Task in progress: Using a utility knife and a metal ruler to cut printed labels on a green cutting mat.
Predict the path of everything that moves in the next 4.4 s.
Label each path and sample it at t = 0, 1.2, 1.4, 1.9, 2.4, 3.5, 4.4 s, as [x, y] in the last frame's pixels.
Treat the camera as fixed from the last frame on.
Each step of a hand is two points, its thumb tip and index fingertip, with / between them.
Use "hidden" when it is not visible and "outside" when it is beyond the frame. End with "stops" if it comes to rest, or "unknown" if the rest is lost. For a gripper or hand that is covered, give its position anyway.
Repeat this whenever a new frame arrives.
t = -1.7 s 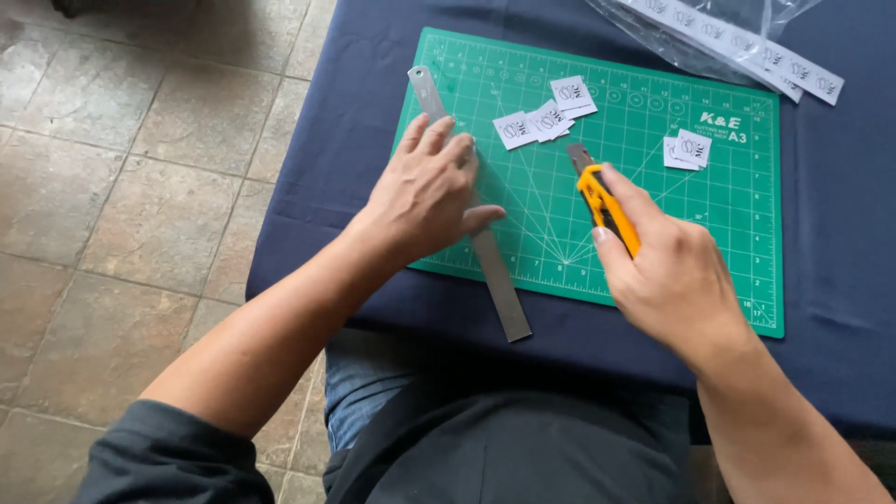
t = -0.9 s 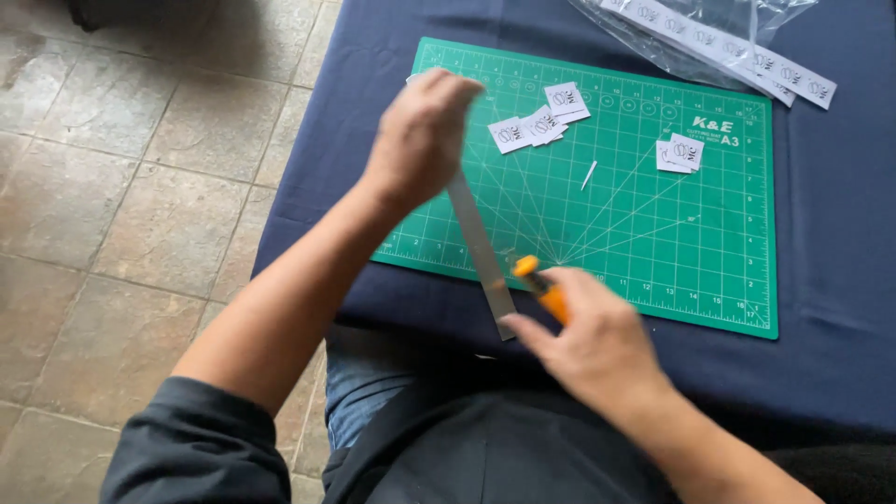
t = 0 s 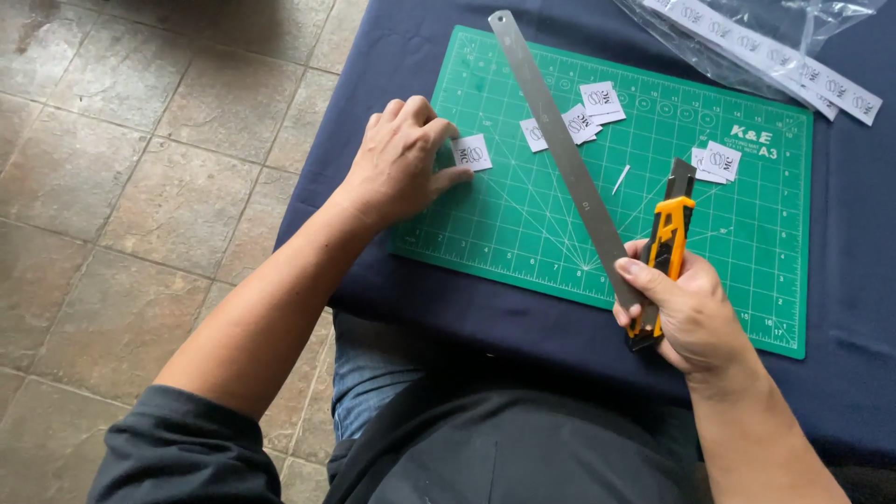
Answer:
metal ruler: [567, 161] [524, 182] [521, 180] [532, 164] [516, 170] [485, 182] [486, 181]
yellow utility knife: [665, 252] [582, 266] [577, 270] [592, 259] [574, 266] [496, 318] [496, 315]
left hand: [469, 175]/[451, 141] [460, 161]/[473, 130] [452, 140]/[461, 117] [428, 123]/[449, 112] [423, 129]/[449, 117] [488, 186]/[468, 157] [486, 186]/[471, 144]
right hand: [620, 264]/[627, 255] [550, 306]/[564, 274] [541, 310]/[557, 276] [558, 296]/[563, 259] [550, 298]/[554, 270] [513, 342]/[522, 268] [512, 336]/[523, 265]

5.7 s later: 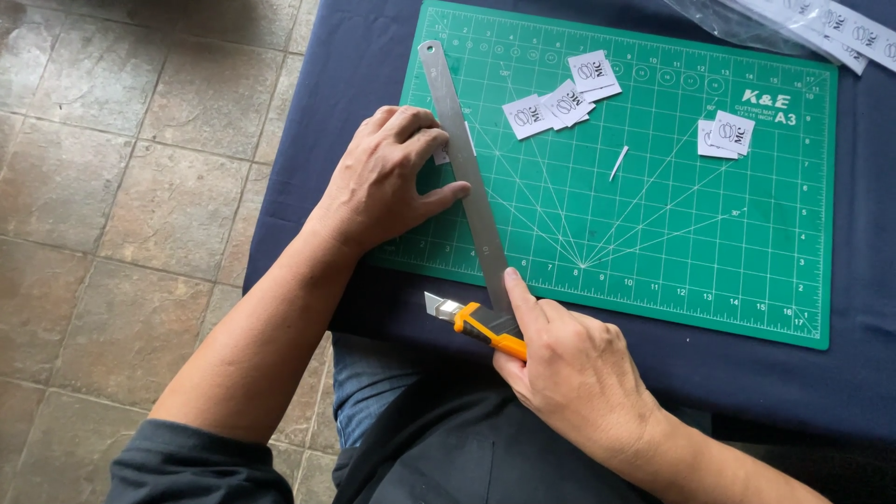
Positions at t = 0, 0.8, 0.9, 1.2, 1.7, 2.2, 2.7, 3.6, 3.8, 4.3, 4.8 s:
metal ruler: [468, 178] [474, 198] stops
yellow utility knife: [486, 329] [525, 239] [519, 197] [489, 159] [480, 156] [501, 197] [576, 214] [489, 158] [486, 158] [480, 166] [491, 202]
left hand: [469, 188]/[447, 140] [467, 191]/[444, 145] [468, 190]/[444, 143] [462, 191]/[438, 158] [465, 189]/[441, 149] [469, 190]/[440, 150] [477, 196]/[453, 160] [473, 204]/[458, 150] stops
right hand: [503, 350]/[511, 271] [523, 269]/[520, 216] [519, 227]/[521, 168] [498, 181]/[490, 136] [493, 182]/[489, 146] [516, 226]/[507, 175] [577, 235]/[575, 177] [498, 183]/[494, 140] [494, 183]/[488, 140] [492, 196]/[489, 154] [501, 232]/[496, 184]

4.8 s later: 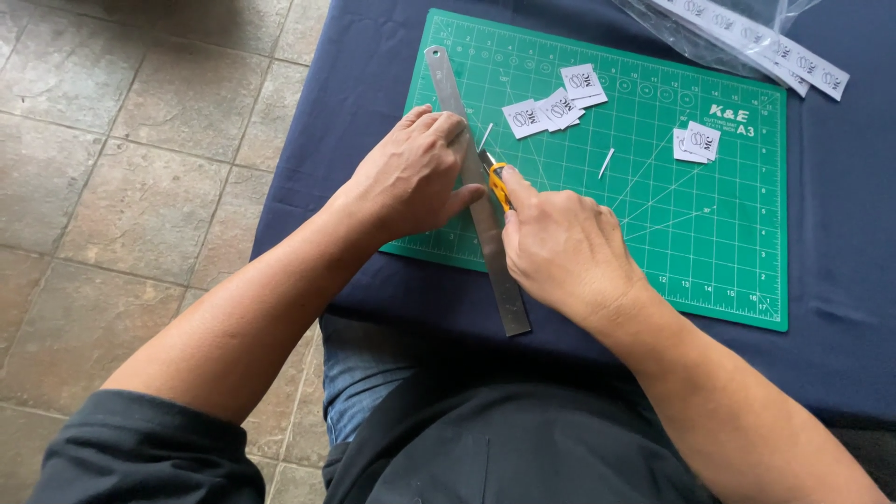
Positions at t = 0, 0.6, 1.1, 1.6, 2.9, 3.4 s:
metal ruler: [477, 190] [477, 191] [477, 191] [476, 189] [789, 221] [817, 213]
yellow utility knife: [501, 189] [630, 245] [757, 269] [538, 292] outside outside
square white printed label: [457, 136] [457, 136] [457, 136] [457, 136] [542, 126] [617, 109]
thin white paper sliver: [484, 136] [509, 146] [581, 157] [649, 167] stops
fanned pile of printed labels: [556, 106] [556, 106] [556, 106] [556, 106] [556, 106] [632, 84]
left hand: [483, 194]/[463, 143] [532, 217]/[501, 160] [658, 209]/[658, 189] [489, 118]/[495, 102] [528, 183]/[524, 132] [593, 148]/[596, 93]
right hand: [512, 216]/[505, 174] [637, 268]/[637, 210] [757, 286]/[785, 231] [529, 317]/[563, 267] [847, 342]/[851, 322] [883, 301]/outside

